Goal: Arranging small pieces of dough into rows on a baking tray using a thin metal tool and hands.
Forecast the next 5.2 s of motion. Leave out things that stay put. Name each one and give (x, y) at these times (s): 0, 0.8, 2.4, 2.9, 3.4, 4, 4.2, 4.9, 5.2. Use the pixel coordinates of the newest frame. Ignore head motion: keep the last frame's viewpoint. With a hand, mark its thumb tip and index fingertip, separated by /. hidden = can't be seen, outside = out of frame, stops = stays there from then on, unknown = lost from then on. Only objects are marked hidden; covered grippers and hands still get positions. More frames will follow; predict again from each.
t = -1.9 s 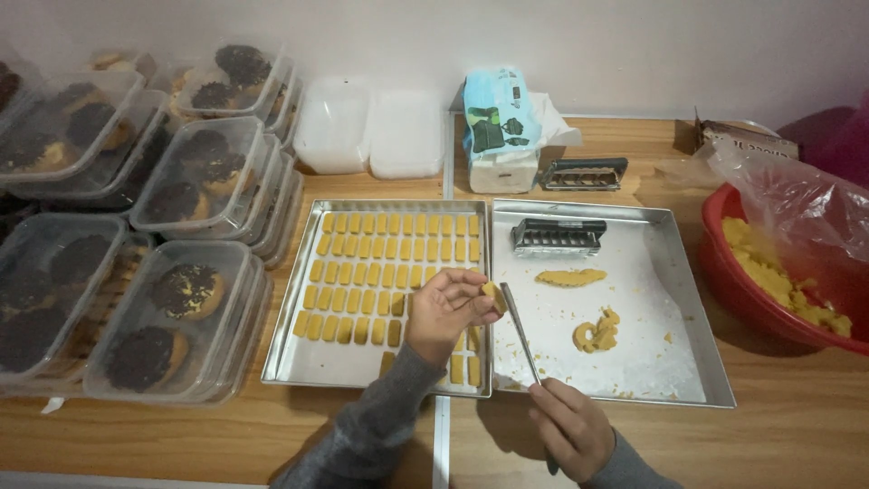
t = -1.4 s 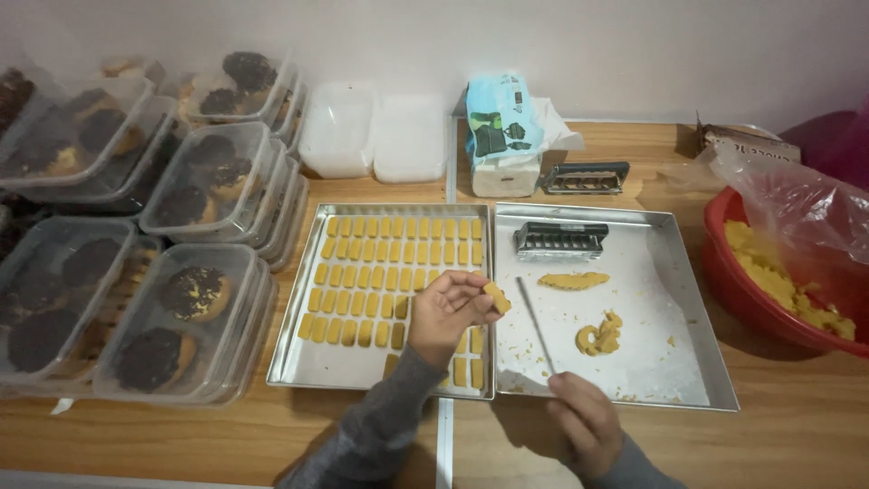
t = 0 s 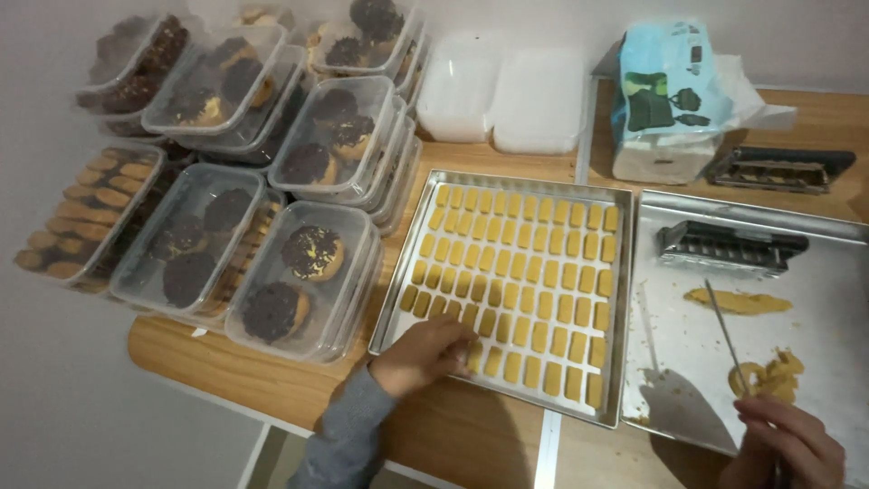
metal spoon: (740, 378) (733, 365) hidden outside outside outside outside stops
lump of yellow dough scraps: (769, 378) (769, 378) (769, 378) (769, 378) (769, 378) (769, 378) (744, 371) hidden hidden
left hand: (469, 372)/(475, 346) (471, 368)/(477, 348) (444, 320)/(448, 301) unknown
right hand: (753, 416)/(748, 425) (764, 417)/(763, 429) outside (837, 425)/(824, 380) (817, 414)/(799, 369) (824, 391)/(805, 360) (730, 380)/(764, 335) (759, 398)/(741, 353) (764, 361)/(744, 344)

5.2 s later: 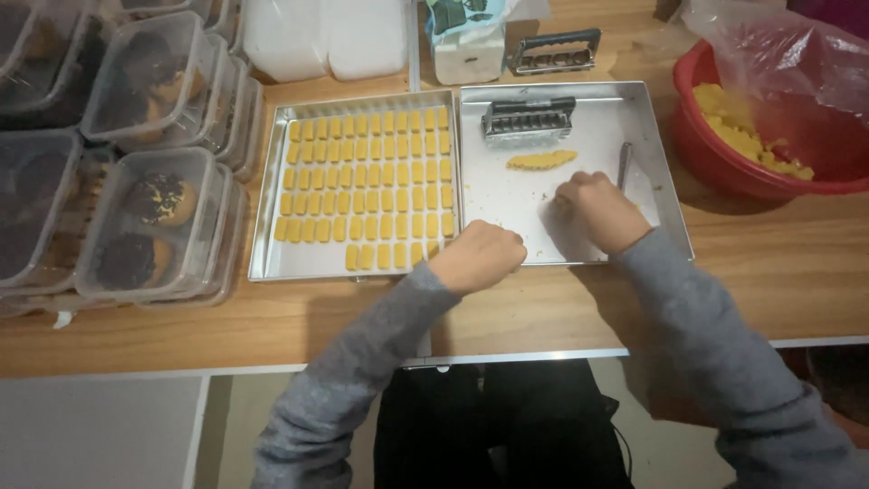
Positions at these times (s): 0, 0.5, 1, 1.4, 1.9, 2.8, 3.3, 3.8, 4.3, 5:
lump of yellow dough scraps: hidden hidden hidden hidden hidden hidden (541, 172) (541, 171) (559, 147) (520, 189)
long strip of yellow dough: (542, 160) (523, 161) (523, 163) (523, 163) hidden hidden hidden hidden hidden hidden
left hand: (506, 254)/(503, 263) (507, 260)/(502, 262) (506, 261)/(497, 266) (506, 258)/(494, 268) (507, 257)/(495, 267) (510, 261)/(503, 269) (683, 406)/(665, 380) (659, 370)/(650, 376) (532, 284)/(546, 266) (517, 291)/(517, 288)
right hand: (575, 205)/(561, 197) (542, 165)/(532, 151) (523, 172)/(533, 155) (518, 169)/(532, 159) (529, 172)/(527, 161) (560, 179)/(526, 166) (560, 189)/(522, 166) (560, 170)/(551, 180) (564, 154)/(552, 144) (535, 205)/(510, 166)

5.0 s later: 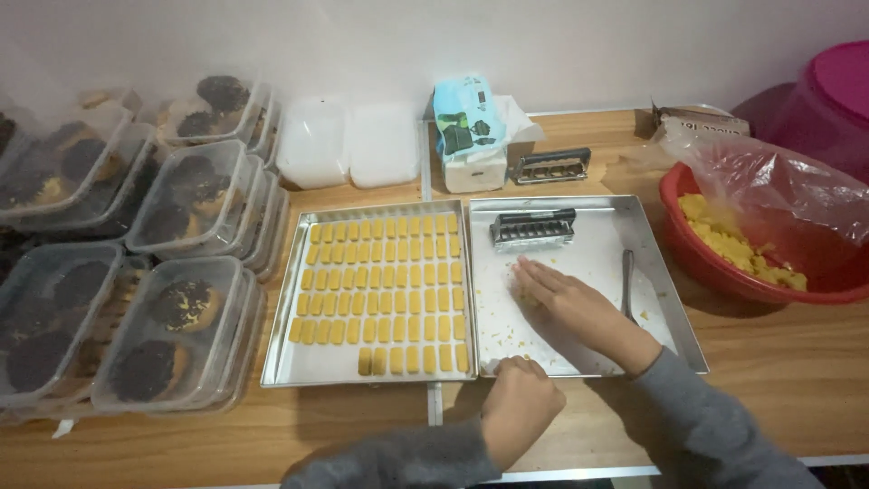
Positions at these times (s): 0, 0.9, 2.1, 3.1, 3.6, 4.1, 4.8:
lump of yellow dough scraps: (527, 292) (533, 285) (537, 280) (530, 282) (534, 280) (532, 274) (526, 297)
left hand: (529, 393)/(529, 390) (524, 402)/(529, 410) (523, 292)/(531, 267) (541, 300)/(532, 274) (534, 277)/(530, 256) (541, 293)/(527, 248) (510, 302)/(517, 290)
right hand: (542, 306)/(517, 270) (536, 295)/(523, 273) (527, 293)/(516, 260) (534, 298)/(527, 266) (532, 295)/(531, 257) (542, 294)/(544, 246) (536, 303)/(530, 276)

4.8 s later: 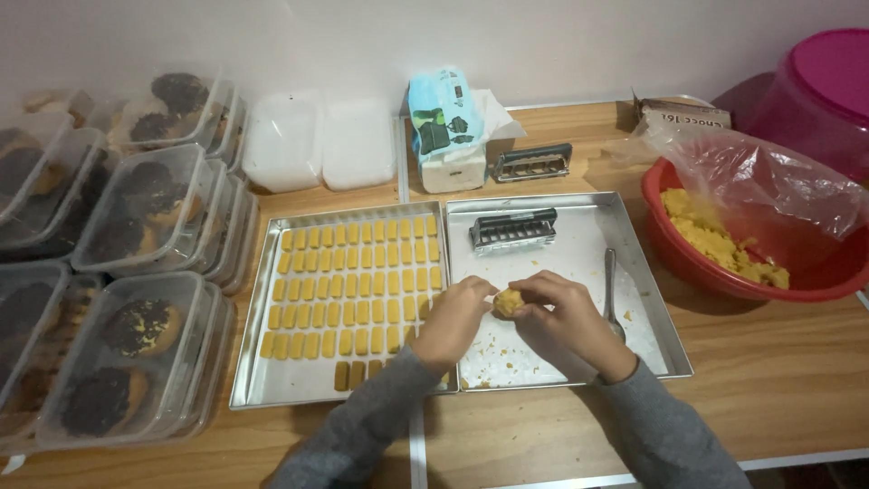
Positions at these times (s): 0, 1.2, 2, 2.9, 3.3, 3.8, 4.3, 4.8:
left hand: (491, 309)/(498, 296) (501, 324)/(500, 321) (505, 325)/(503, 295) (505, 298)/(505, 281) (508, 295)/(506, 287) (508, 297)/(504, 286) (513, 290)/(503, 284) (507, 304)/(502, 292)
right hand: (518, 310)/(511, 281) (509, 326)/(507, 298) (517, 329)/(511, 301) (525, 305)/(514, 285) (538, 301)/(519, 286) (529, 296)/(519, 288) (528, 294)/(519, 287) (550, 303)/(531, 303)

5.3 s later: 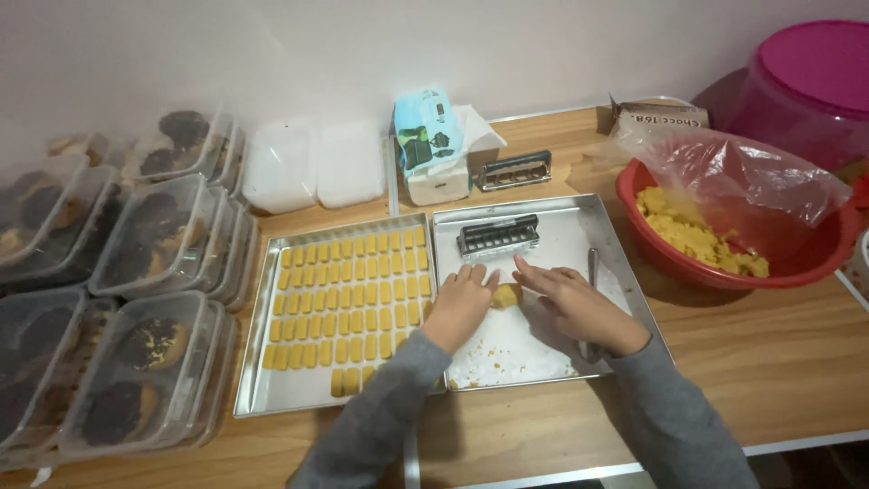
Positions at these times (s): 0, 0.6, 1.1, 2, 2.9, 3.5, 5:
left hand: (482, 298)/(492, 281) (498, 306)/(497, 290) (495, 305)/(499, 301) (505, 295)/(501, 288) (475, 305)/(485, 293) (475, 303)/(491, 289) (503, 307)/(494, 287)
right hand: (547, 300)/(513, 264) (524, 307)/(512, 273) (518, 302)/(518, 293) (522, 301)/(512, 294) (539, 293)/(522, 295) (550, 289)/(522, 290) (523, 299)/(514, 288)

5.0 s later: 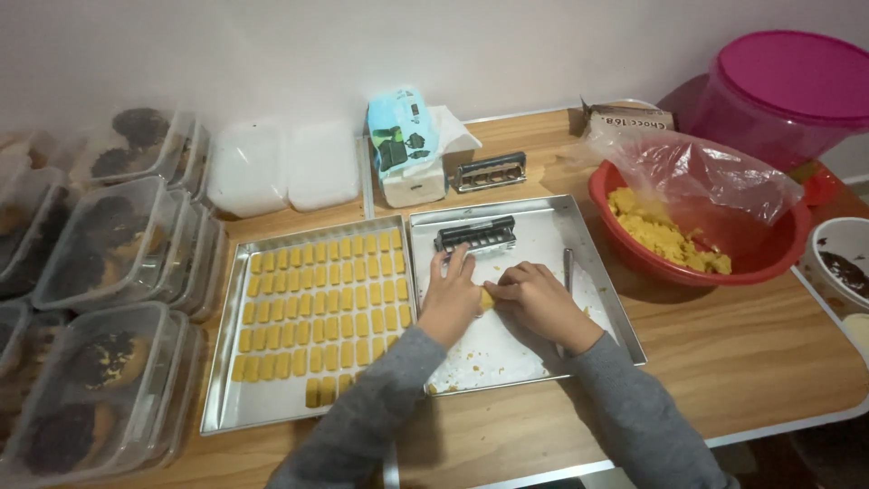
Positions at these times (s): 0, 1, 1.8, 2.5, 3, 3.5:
metal spoon: (568, 281) (568, 281) (568, 281) (564, 309) (518, 282) (470, 305)
left hand: (479, 313)/(470, 293) (467, 321)/(455, 291) (474, 317)/(461, 291) (502, 375)/(493, 351) (485, 385)/(487, 373) (483, 379)/(484, 381)
right hand: (499, 305)/(490, 293) (491, 312)/(485, 286) (502, 310)/(485, 289) (577, 309)/(553, 300) (533, 295)/(536, 294) (507, 322)/(481, 295)

